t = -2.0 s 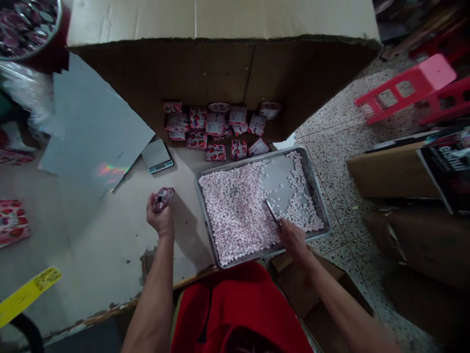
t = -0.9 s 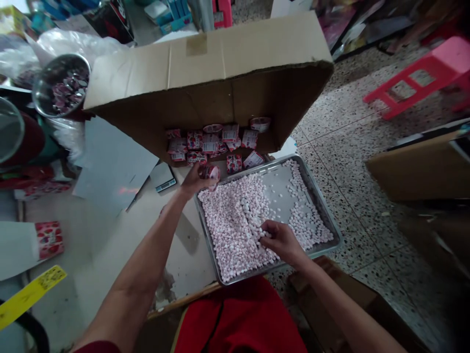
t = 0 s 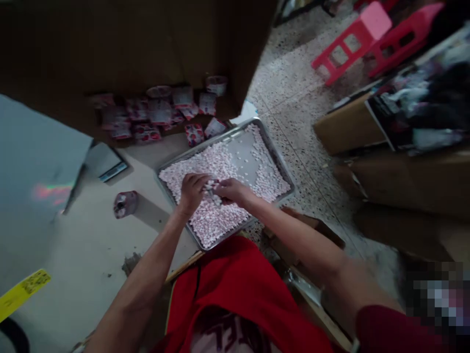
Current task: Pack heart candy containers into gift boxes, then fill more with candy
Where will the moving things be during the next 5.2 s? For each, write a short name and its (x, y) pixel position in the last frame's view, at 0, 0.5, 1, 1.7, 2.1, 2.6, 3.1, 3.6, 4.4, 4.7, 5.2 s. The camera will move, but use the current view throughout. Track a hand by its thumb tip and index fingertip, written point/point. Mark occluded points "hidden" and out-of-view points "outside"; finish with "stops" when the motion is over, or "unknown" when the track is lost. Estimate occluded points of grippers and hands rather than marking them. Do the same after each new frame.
narrow metal scoop: (214, 194) (250, 158) (230, 178) (212, 190) (221, 194) (238, 187) (240, 172) (241, 183) (220, 192) (221, 204) (204, 196)
red strawberry-print candy pouch: (203, 184) (208, 176) (212, 168) (202, 178) (196, 180) (198, 193) (139, 201) stops
red strawberry-print candy pouch: (194, 134) (194, 134) (194, 134) (194, 134) (194, 134) (194, 134) (194, 134) (195, 133) (197, 178) (191, 181) (194, 185)
right hand: (211, 194)/(217, 194) (247, 175)/(246, 176) (233, 188)/(229, 188) (217, 196)/(218, 195) (234, 203)/(235, 199) (248, 194)/(246, 192) (249, 184)/(248, 184) (249, 198)/(249, 198) (223, 199)/(221, 197) (226, 211)/(226, 207) (203, 203)/(208, 197)

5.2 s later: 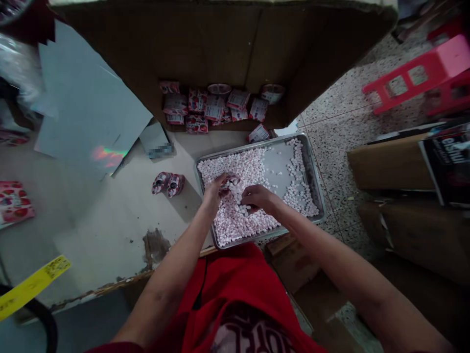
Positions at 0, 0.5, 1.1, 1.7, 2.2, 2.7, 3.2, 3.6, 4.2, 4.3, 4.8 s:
narrow metal scoop: (240, 197) (235, 190) (266, 163) (267, 196) (272, 200) (278, 211) (276, 195) (271, 183) (253, 185) (255, 188) (267, 205)
red strawberry-print candy pouch: (228, 182) (223, 178) (220, 174) (237, 175) (253, 181) (248, 188) (231, 188) (198, 195) (153, 204) stops
left hand: (227, 171)/(226, 176) (218, 191)/(220, 176) (228, 173)/(222, 167) (247, 178)/(243, 169) (251, 185)/(258, 176) (251, 191)/(250, 182) (238, 192)/(232, 182) unknown
right hand: (238, 203)/(243, 199) (237, 195)/(242, 194) (270, 179)/(267, 178) (272, 208)/(269, 204) (278, 214)/(278, 210) (285, 225)/(286, 220) (278, 207)/(281, 204) (278, 197)/(279, 194) (257, 203)/(254, 203) (252, 202)/(250, 201) (266, 210)/(266, 209)

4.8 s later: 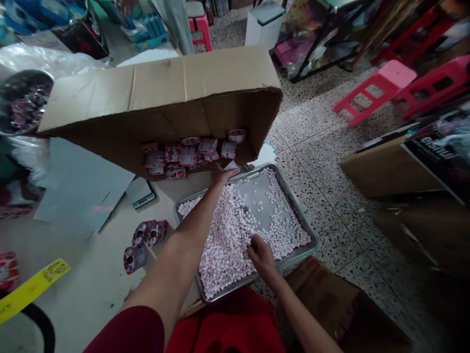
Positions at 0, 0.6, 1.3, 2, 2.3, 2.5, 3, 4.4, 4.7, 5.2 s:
narrow metal scoop: (249, 241) (234, 238) (213, 233) (240, 204) (239, 221) (243, 235) (226, 237) (233, 231) (233, 233) (233, 245)
red strawberry-print candy pouch: (231, 168) (208, 208) (203, 229) (208, 213) (221, 210) (215, 213) (223, 220) (158, 257) stops
red strawberry-print candy pouch: (189, 156) (189, 156) (189, 156) (189, 156) (189, 156) (189, 156) (189, 156) (189, 156) (189, 153) (208, 220)
left hand: (236, 170)/(226, 164) (202, 204)/(203, 205) (200, 235)/(197, 232) (211, 218)/(206, 210) (224, 213)/(218, 206) (218, 215)/(215, 208) (218, 224)/(222, 214) (212, 212)/(215, 201) (191, 162)/(193, 145) (205, 212)/(203, 215)
right hand: (249, 248)/(249, 247) (239, 252)/(237, 246) (222, 237)/(221, 237) (246, 218)/(244, 217) (247, 237)/(244, 234) (249, 249)/(246, 243) (233, 247)/(234, 243) (236, 238)/(233, 236) (236, 242)/(234, 238) (241, 253)/(234, 248)

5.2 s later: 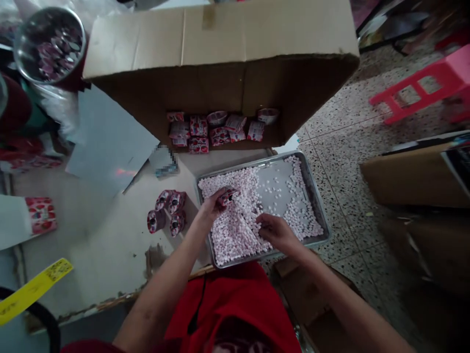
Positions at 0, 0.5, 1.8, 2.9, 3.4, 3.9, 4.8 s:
narrow metal scoop: (253, 224) (240, 218) (260, 216) (273, 212) (254, 207) (233, 208) (234, 221)
red strawberry-print candy pouch: (227, 197) (227, 207) (232, 190) (153, 189) (145, 199) stops
red strawberry-print candy pouch: (198, 145) (198, 145) (198, 145) (198, 145) (198, 145) (193, 160) (222, 200)
left hand: (226, 190)/(224, 192) (218, 205)/(222, 211) (234, 196)/(233, 186) (159, 197)/(150, 189) (182, 165)/(187, 154) (205, 169)/(193, 156) (224, 205)/(230, 198)
right hand: (261, 232)/(254, 227) (247, 222)/(244, 221) (265, 226)/(262, 223) (278, 227)/(279, 222) (262, 225)/(257, 225) (239, 225)/(236, 219) (238, 226)/(240, 222)

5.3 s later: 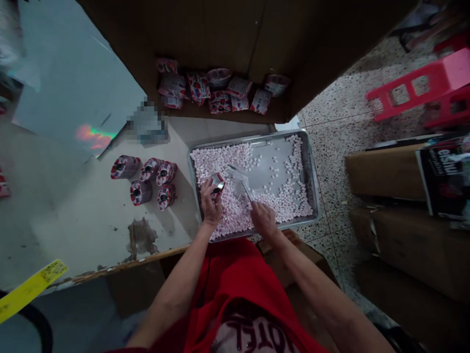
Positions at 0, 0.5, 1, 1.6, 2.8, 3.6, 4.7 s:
narrow metal scoop: (248, 192) (252, 198) (241, 197) (259, 188) (240, 205) (271, 203) (270, 187)
red strawberry-print candy pouch: (216, 184) (227, 174) (227, 176) (224, 177) (222, 180) (229, 183) (140, 195)
left hand: (219, 192)/(216, 184) (229, 178)/(224, 169) (222, 182)/(228, 173) (226, 183)/(223, 174) (217, 188)/(221, 180) (226, 191)/(231, 183) (143, 195)/(135, 187)
right hand: (254, 211)/(250, 211) (256, 208)/(252, 204) (245, 205)/(246, 198) (270, 203)/(268, 198) (249, 215)/(248, 209) (277, 217)/(276, 212) (278, 201)/(274, 196)

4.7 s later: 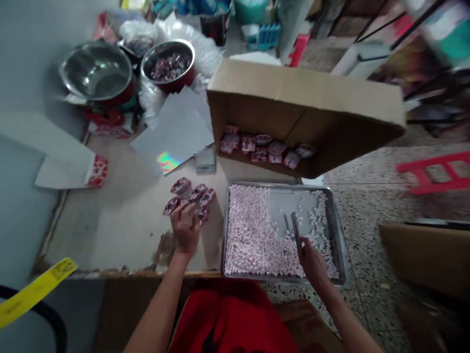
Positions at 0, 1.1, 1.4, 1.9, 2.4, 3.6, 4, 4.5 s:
narrow metal scoop: (296, 231) (300, 234) (302, 234) (322, 236) (295, 223) (260, 228) (310, 221) (299, 200)
red strawberry-print candy pouch: (248, 143) (252, 264) (260, 257) (243, 197) (266, 200) hidden (243, 205) (256, 192)
left hand: (196, 207)/(193, 200) (261, 271)/(261, 264) (262, 265)/(264, 256) (253, 205)/(246, 197) (270, 205)/(261, 194) unknown

